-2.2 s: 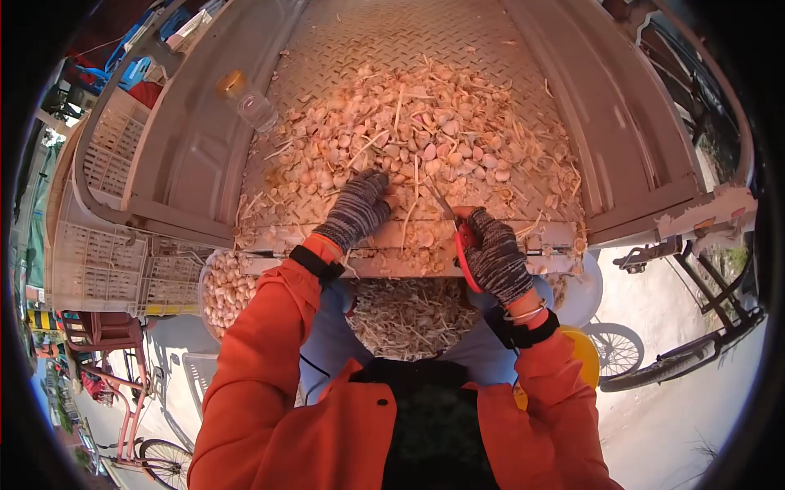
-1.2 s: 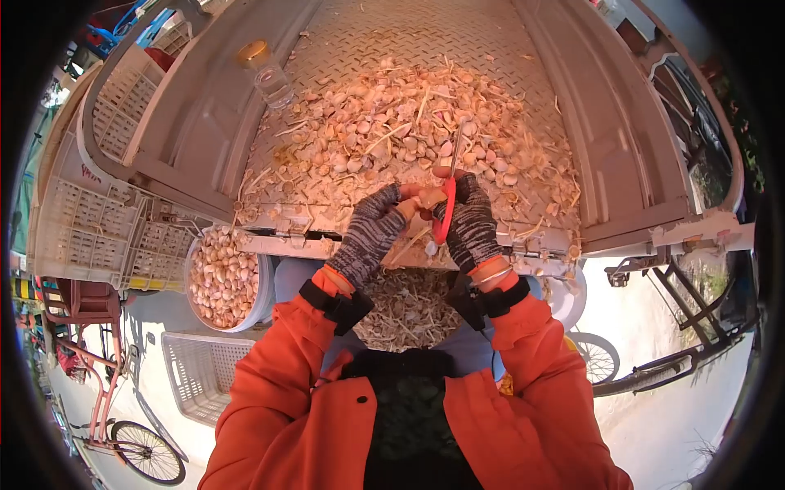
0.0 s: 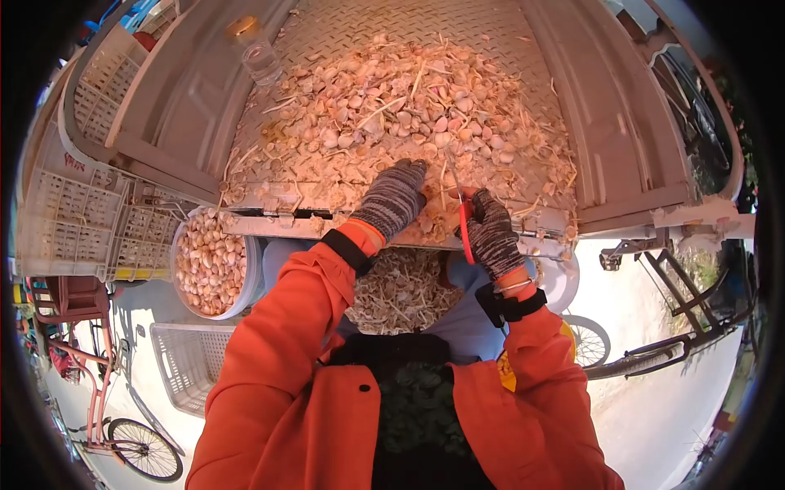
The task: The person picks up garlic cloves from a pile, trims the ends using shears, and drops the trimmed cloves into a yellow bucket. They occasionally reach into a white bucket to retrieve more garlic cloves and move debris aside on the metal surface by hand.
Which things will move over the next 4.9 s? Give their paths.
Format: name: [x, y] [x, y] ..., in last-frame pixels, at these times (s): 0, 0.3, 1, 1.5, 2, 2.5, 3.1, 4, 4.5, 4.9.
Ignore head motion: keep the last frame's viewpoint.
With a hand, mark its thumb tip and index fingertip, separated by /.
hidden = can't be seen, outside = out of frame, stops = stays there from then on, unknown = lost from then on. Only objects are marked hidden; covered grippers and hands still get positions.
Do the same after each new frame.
red-handled shears: [462, 211] [464, 227] [420, 304] [344, 121] [429, 149] [420, 208] [386, 134] [377, 137] [343, 147] [315, 144]
garlic clove with stem: [420, 181] [404, 193] [272, 262] [219, 236] hidden hidden hidden hidden hidden hidden
pale garlic clove: hidden hidden hidden hidden [347, 131] [350, 173] [345, 172] [339, 170] [302, 173] [274, 221]
left hand: [421, 190]/[412, 164] [412, 200]/[412, 193] [282, 262]/[291, 254] [223, 240]/[221, 226] [339, 148]/[338, 124] [344, 176]/[352, 154] [342, 144]/[341, 123] [338, 150]/[351, 149] [296, 150]/[314, 149] [265, 201]/[277, 198]
right hand: [464, 218]/[458, 196] [465, 243]/[461, 212] [413, 317]/[410, 293] [350, 125]/[344, 109] [434, 166]/[424, 142] [426, 222]/[422, 189] [391, 134]/[388, 121] [377, 146]/[373, 122] [342, 138]/[342, 124] [314, 160]/[304, 137]

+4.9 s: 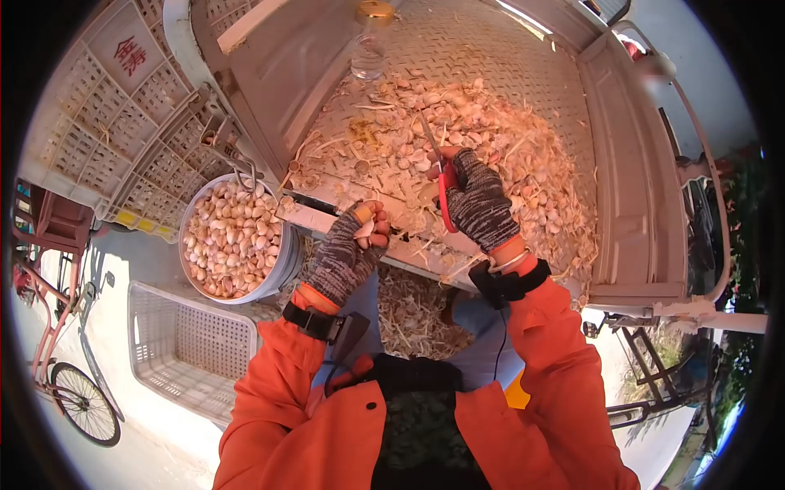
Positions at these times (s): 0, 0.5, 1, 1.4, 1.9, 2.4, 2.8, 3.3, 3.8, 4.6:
red-handled shears: [443, 171] [438, 135] [500, 249] [505, 233] [492, 294] [489, 255] [478, 211] [459, 233] [492, 178] [459, 186]
plump garlic clove: hidden hidden [429, 161] [456, 183] [460, 256] [371, 193] hidden hidden hidden hidden
small garlic clove: hidden hidden hidden hidden hidden hidden [403, 139] [433, 204] hidden hidden
left hand: [363, 205]/[374, 206] [227, 236]/[209, 223] [425, 166]/[430, 147] [458, 186]/[461, 180] [464, 266]/[460, 261] [372, 168]/[385, 168] [399, 152]/[400, 142] [427, 190]/[435, 185] [415, 145]/[417, 135] [416, 153]/[417, 143]
right hand: [436, 187]/[435, 160] [438, 139]/[446, 130] [490, 263]/[489, 235] [497, 247]/[511, 217] [486, 297]/[482, 282] [484, 242]/[474, 238] [476, 217]/[470, 206] [462, 238]/[464, 214] [488, 182]/[484, 167] [462, 195]/[457, 176]

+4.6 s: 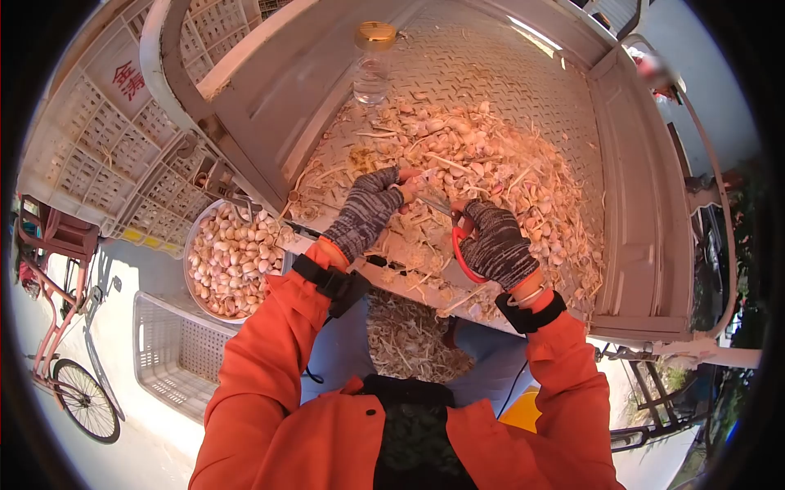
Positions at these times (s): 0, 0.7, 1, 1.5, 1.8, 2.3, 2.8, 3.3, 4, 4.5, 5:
red-handled shears: [456, 224] [487, 220] [486, 219] [421, 155] [393, 165] [485, 178] [432, 172] [504, 212] [501, 327] [409, 379] [494, 374]
small garlic clove: [412, 184] [389, 195] hidden hidden hidden hidden hidden hidden hidden hidden hidden
pale garlic clove: hidden hidden hidden hidden hidden [388, 140] [402, 200] hidden hidden hidden hidden
long pale garlic clove: hidden hidden hidden hidden hidden hidden hidden [417, 132] [475, 271] [571, 358] hidden
left hand: [413, 190]/[416, 177] [402, 185]/[406, 183] [420, 188]/[421, 175] [280, 250]/[280, 239] [241, 272]/[227, 249] [376, 156]/[386, 131] [391, 159]/[394, 162] [407, 146]/[412, 134] [475, 282]/[473, 267] [571, 365]/[572, 346] [559, 294]/[563, 280]
right hand: [459, 234]/[454, 214] [477, 221]/[465, 215] [484, 222]/[480, 204] [426, 157]/[425, 146] [398, 161]/[401, 147] [484, 190]/[481, 163] [442, 192]/[432, 159] [493, 225]/[499, 193] [500, 336]/[476, 326] [413, 372]/[406, 364] [485, 376]/[488, 359]

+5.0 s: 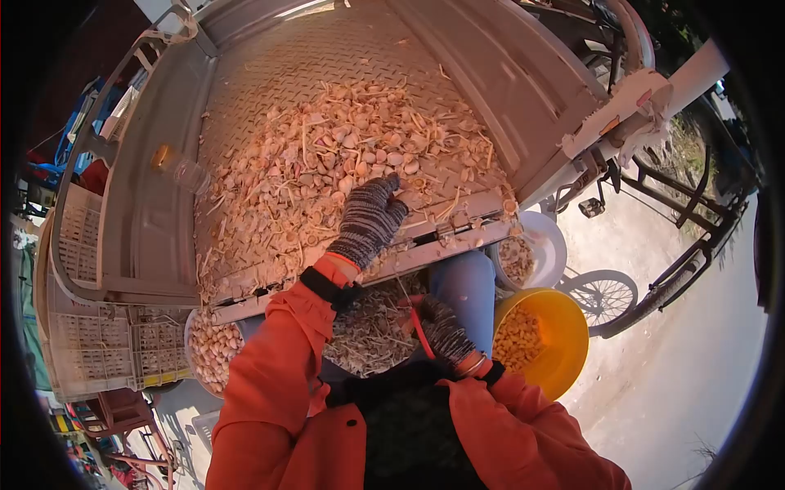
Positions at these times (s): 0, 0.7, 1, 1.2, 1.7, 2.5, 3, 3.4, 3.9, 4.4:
red-handled shears: [416, 318] [468, 267] [428, 293] [419, 312] [458, 194] [379, 183] [397, 283] [393, 284] [437, 240] [429, 247]
pinkish garlic clove: [399, 184] [411, 194] [386, 267] [374, 286] hidden hidden hidden hidden hidden hidden
pale garlic clove: hidden hidden hidden hidden hidden [367, 199] [346, 267] [354, 265] [320, 220] hidden
left hand: [405, 202]/[405, 186] [402, 193]/[415, 197] [373, 271]/[386, 255] [367, 286]/[377, 275] [209, 344]/[211, 339] [290, 287]/[281, 251] [346, 274]/[345, 254] [357, 272]/[349, 253] [328, 226]/[332, 211] [342, 184]/[331, 174]
right hand: [403, 327]/[401, 308] [456, 282]/[457, 253] [417, 311]/[421, 273] [404, 323]/[405, 293] [446, 198]/[445, 175] [375, 187]/[362, 180] [388, 317]/[391, 268] [380, 312]/[389, 270] [421, 245]/[413, 240] [407, 261]/[409, 234]

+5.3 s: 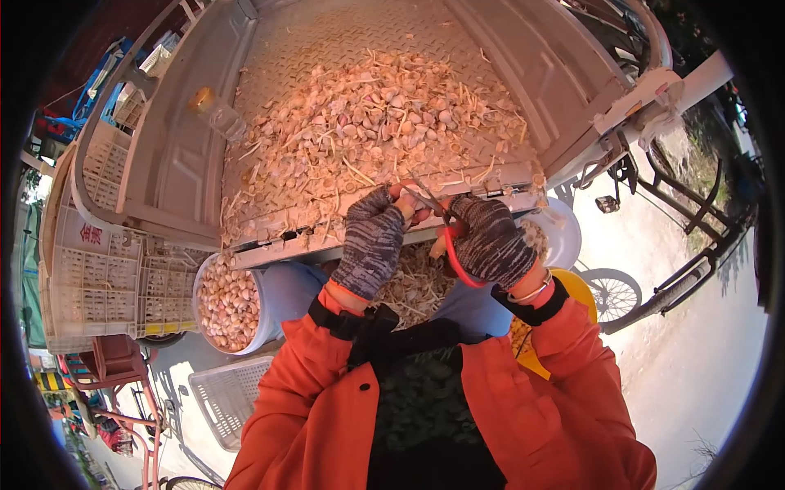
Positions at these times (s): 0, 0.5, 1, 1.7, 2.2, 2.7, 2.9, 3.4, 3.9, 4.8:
red-handled shears: [445, 224] [434, 216] [414, 186] [451, 186] [486, 217] [483, 223] [490, 246] [479, 289] [514, 201] [389, 101]
garlic clove with stem: [404, 195] [324, 224] hidden hidden hidden hidden hidden hidden hidden hidden
pale garlic clove: hidden hidden hidden hidden [388, 146] [448, 193] [462, 219] [529, 248] hidden hidden
left hand: [407, 197]/[411, 189] [312, 213]/[321, 212] [216, 308]/[199, 299] [366, 155]/[372, 145] [386, 165]/[379, 150] [434, 190]/[446, 194] [458, 215]/[467, 218] [526, 251]/[529, 249] [446, 134]/[457, 117] [367, 152]/[381, 136]
right hand: [443, 238]/[447, 220] [429, 205]/[410, 212] [414, 193]/[416, 173] [457, 200]/[451, 180] [480, 234]/[487, 209] [484, 235]/[487, 203] [493, 252]/[497, 224] [468, 292]/[457, 283] [505, 210]/[511, 187] [396, 115]/[392, 94]

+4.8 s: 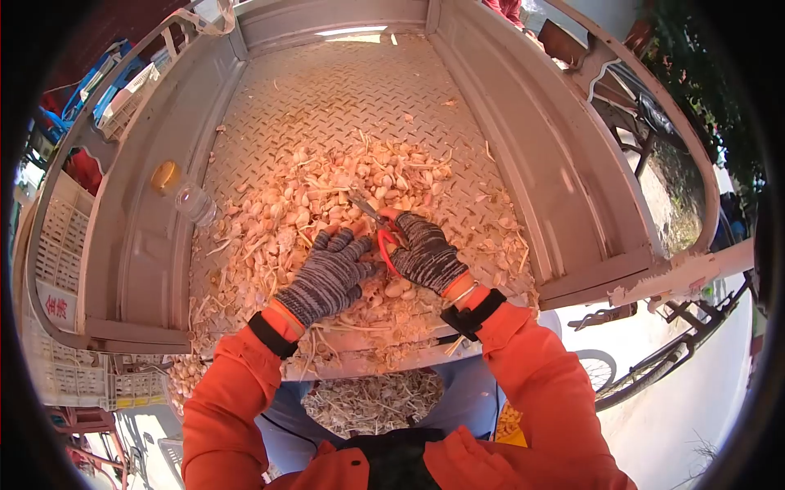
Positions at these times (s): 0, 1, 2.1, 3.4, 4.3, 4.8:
red-handled shears: [381, 225] [522, 186] [439, 294] [414, 280] [456, 380] [421, 326]
garlic clove with dry skin: hidden hidden hidden [403, 288] [411, 375] [353, 355]
left hand: [353, 288]/[370, 268] [438, 298]/[441, 255] [388, 352]/[398, 337] [403, 316]/[403, 295] [391, 375]/[413, 354] [354, 355]/[364, 351]
right hand: [388, 245]/[386, 214] [521, 192]/[523, 162] [442, 313]/[441, 286] [418, 290]/[414, 267] [428, 395]/[451, 356] [419, 337]/[423, 313]

